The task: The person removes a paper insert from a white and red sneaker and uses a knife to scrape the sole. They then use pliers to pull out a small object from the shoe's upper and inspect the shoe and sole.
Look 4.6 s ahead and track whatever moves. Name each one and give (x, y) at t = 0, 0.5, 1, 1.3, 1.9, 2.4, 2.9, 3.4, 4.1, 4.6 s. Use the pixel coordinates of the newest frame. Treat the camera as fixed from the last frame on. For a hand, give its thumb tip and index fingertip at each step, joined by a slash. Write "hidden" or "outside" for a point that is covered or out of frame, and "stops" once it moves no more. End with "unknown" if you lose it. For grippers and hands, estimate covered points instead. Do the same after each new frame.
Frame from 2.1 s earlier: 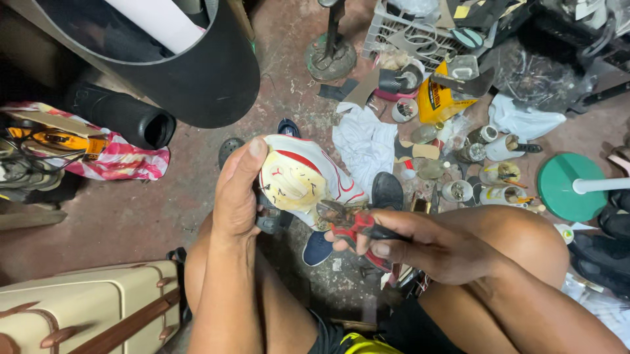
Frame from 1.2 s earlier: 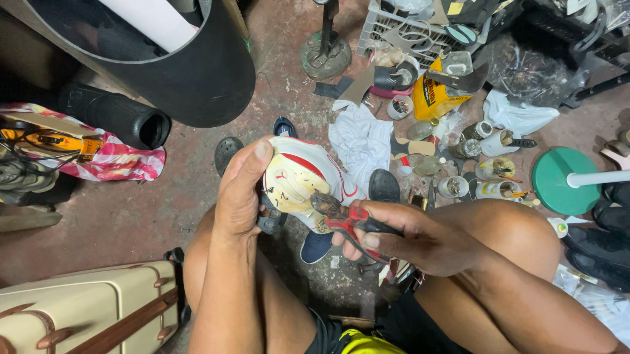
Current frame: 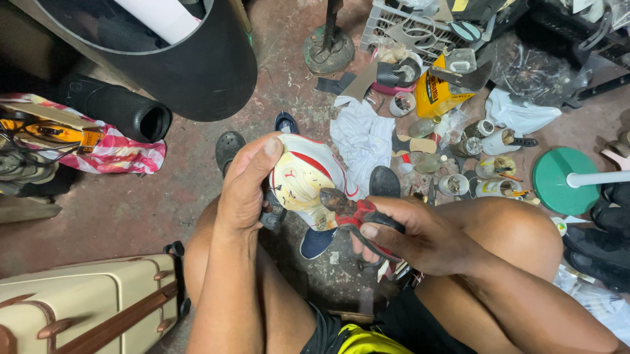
white and red sneaker: (307, 178) (314, 179) (316, 169) (271, 168) (294, 169) (304, 171) (261, 171) (284, 153) (290, 159) (291, 127)
red and black pliers: (356, 215) (358, 216) (373, 238) (349, 204) (337, 212) (345, 206) (343, 208) (322, 204) (331, 202) (368, 230)
left hand: (270, 141)/(301, 150) (281, 131)/(301, 145) (266, 115)/(287, 122) (205, 119)/(238, 118) (249, 123)/(276, 145) (268, 127)/(279, 137) (178, 120)/(218, 115) (231, 117)/(259, 127) (241, 120)/(267, 129) (215, 85)/(244, 91)
right hand: (365, 230)/(359, 245) (355, 235)/(359, 231) (366, 242)/(381, 247) (347, 229)/(336, 223) (343, 229)/(321, 214) (339, 226)/(340, 215) (336, 228)/(339, 225) (331, 224)/(309, 211) (330, 213)/(333, 231) (338, 248)/(346, 238)

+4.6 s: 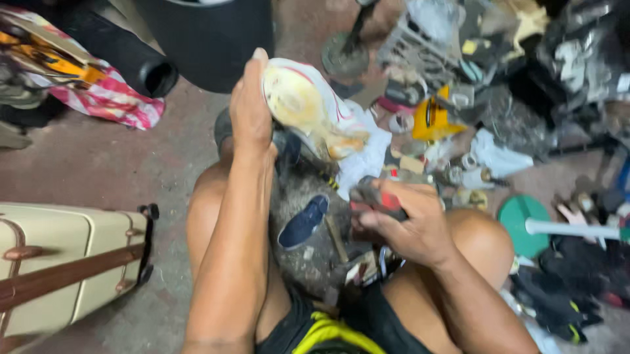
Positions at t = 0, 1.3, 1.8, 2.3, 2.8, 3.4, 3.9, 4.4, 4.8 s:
white and red sneaker: (310, 108) (313, 131) (323, 126) (299, 122) (307, 120) (314, 122) (316, 126) (303, 126) (308, 124)
red and black pliers: (379, 202) (342, 179) (399, 229) (354, 167) (338, 177) (343, 177) (347, 177) (348, 205) (334, 189)
left hand: (245, 60)/(270, 70) (285, 95)/(307, 114) (295, 64)/(316, 84) (261, 81)/(287, 96) (278, 89)/(283, 119) (287, 91)/(288, 121) (291, 93)/(298, 120) (268, 81)/(289, 100) (268, 84)/(296, 98)
right hand: (351, 215)/(357, 209) (339, 191)/(337, 201) (367, 190)/(371, 187) (358, 181)/(344, 176) (344, 193)/(328, 186) (346, 190)/(339, 198) (347, 190)/(352, 205) (349, 225)/(348, 216) (342, 207)/(331, 203)

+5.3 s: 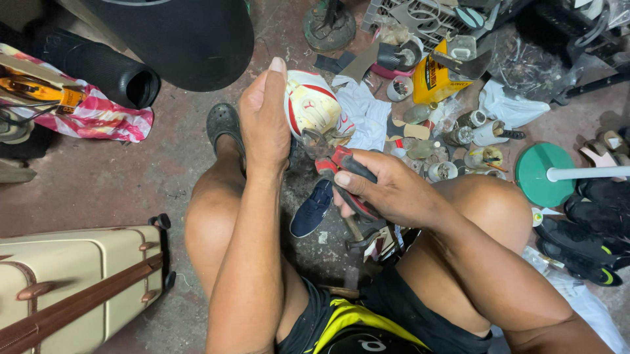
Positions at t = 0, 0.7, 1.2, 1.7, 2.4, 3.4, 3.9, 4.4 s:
white and red sneaker: (312, 106) (310, 108) (310, 106) (330, 113) (345, 121) (281, 107) (249, 88) (251, 94)
red and black pliers: (335, 162) (330, 165) (349, 163) (381, 105) (389, 109) (407, 86) (381, 101) (285, 220)
left hand: (274, 65)/(303, 83) (276, 67)/(300, 86) (269, 66)/(302, 82) (323, 88)/(320, 95) (342, 100)/(335, 121) (186, 68)/(229, 73) (139, 85)/(174, 67) (134, 85)/(171, 69)
right hand: (338, 177)/(335, 189) (335, 182)/(323, 175) (346, 175)/(342, 174) (366, 130)/(375, 135) (364, 137)/(380, 111) (407, 100)/(389, 102) (379, 109)/(369, 114) (282, 207)/(285, 210)

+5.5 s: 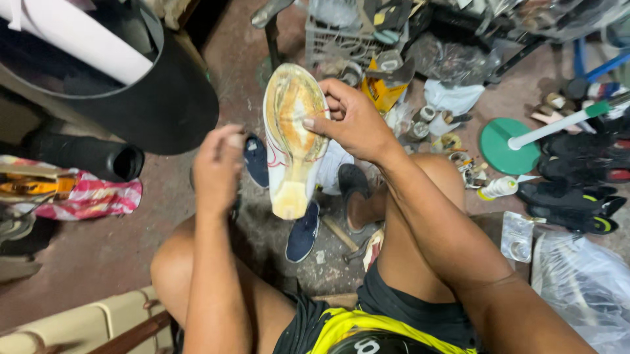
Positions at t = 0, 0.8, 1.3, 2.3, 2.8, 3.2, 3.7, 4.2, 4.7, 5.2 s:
white and red sneaker: (294, 138) (297, 156) (302, 155) (227, 165) (186, 180) (189, 176) (220, 179) (219, 182) (228, 185) (259, 134)
left hand: (233, 137)/(237, 132) (276, 121)/(273, 114) (259, 121)/(278, 103) (134, 138)/(145, 104) (76, 164)/(113, 121) (66, 160)/(112, 109) (115, 134)/(163, 98) (120, 160)/(163, 129) (145, 141)/(170, 153) (187, 125)/(232, 132)
right hand: (306, 121)/(303, 99) (297, 140)/(296, 116) (296, 125)/(301, 115) (340, 101)/(313, 112) (260, 221)/(258, 170) (267, 228)/(264, 158) (277, 209)/(258, 194) (281, 222)/(267, 181) (286, 210)/(269, 193) (313, 142)/(279, 149)

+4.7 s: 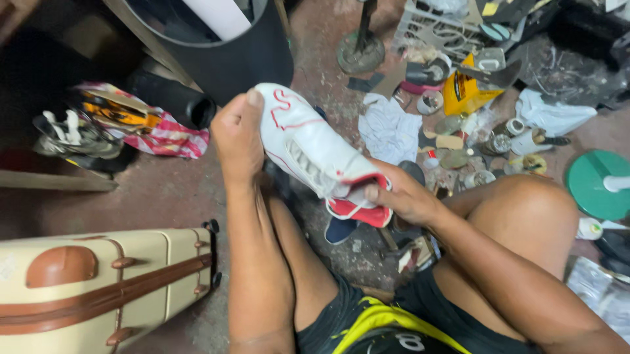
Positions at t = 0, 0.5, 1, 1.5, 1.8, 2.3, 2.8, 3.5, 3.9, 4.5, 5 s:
white and red sneaker: (320, 155) (361, 112) (346, 101) (329, 101) (332, 102) (334, 102) (318, 93) (279, 107) (341, 121) (369, 148) (369, 148)
dark gray rubber sole: (383, 180) (383, 180) (383, 180) (383, 180) (383, 180) (383, 180) (383, 180) (401, 158) (529, 140) (478, 132) (470, 141)
left hand: (255, 94)/(268, 112) (288, 89)/(322, 106) (307, 81)/(345, 71) (289, 87)/(324, 77) (291, 91)/(328, 78) (299, 92)/(335, 84) (286, 86)/(320, 72) (237, 98)/(270, 81) (322, 111)/(342, 110) (376, 83)/(392, 88) (372, 93)/(404, 102)
right hand: (366, 195)/(347, 174) (416, 134)/(370, 133) (406, 117)/(351, 130) (387, 138)/(392, 110) (376, 153)/(377, 126) (362, 160)/(359, 142) (380, 145)/(384, 118) (388, 175)/(387, 146) (482, 117)/(438, 114) (434, 138)/(399, 138) (388, 171)/(377, 163)

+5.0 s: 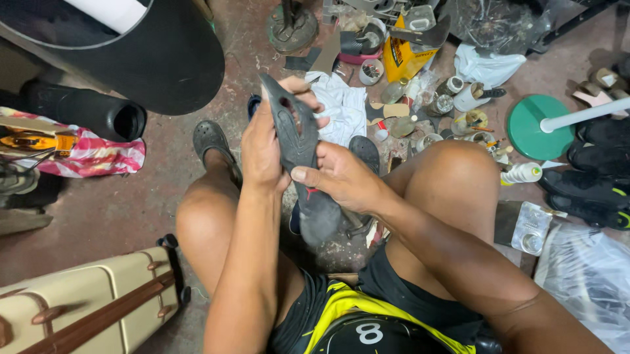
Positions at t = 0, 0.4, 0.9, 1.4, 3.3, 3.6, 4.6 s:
dark gray rubber sole: (300, 157) (284, 132) (291, 164) (295, 182) (435, 219) (428, 208) (386, 185)
left hand: (256, 94)/(295, 97) (282, 119)/(286, 103) (283, 119)/(276, 112) (248, 105)/(239, 109) (341, 201)/(346, 192) (342, 189)/(348, 183) (344, 179)/(344, 176)
right hand: (299, 173)/(290, 165) (307, 157)/(300, 152) (301, 151)/(302, 165) (306, 185)/(298, 182) (411, 77)/(408, 72) (381, 104)/(371, 85) (347, 112)/(350, 98)

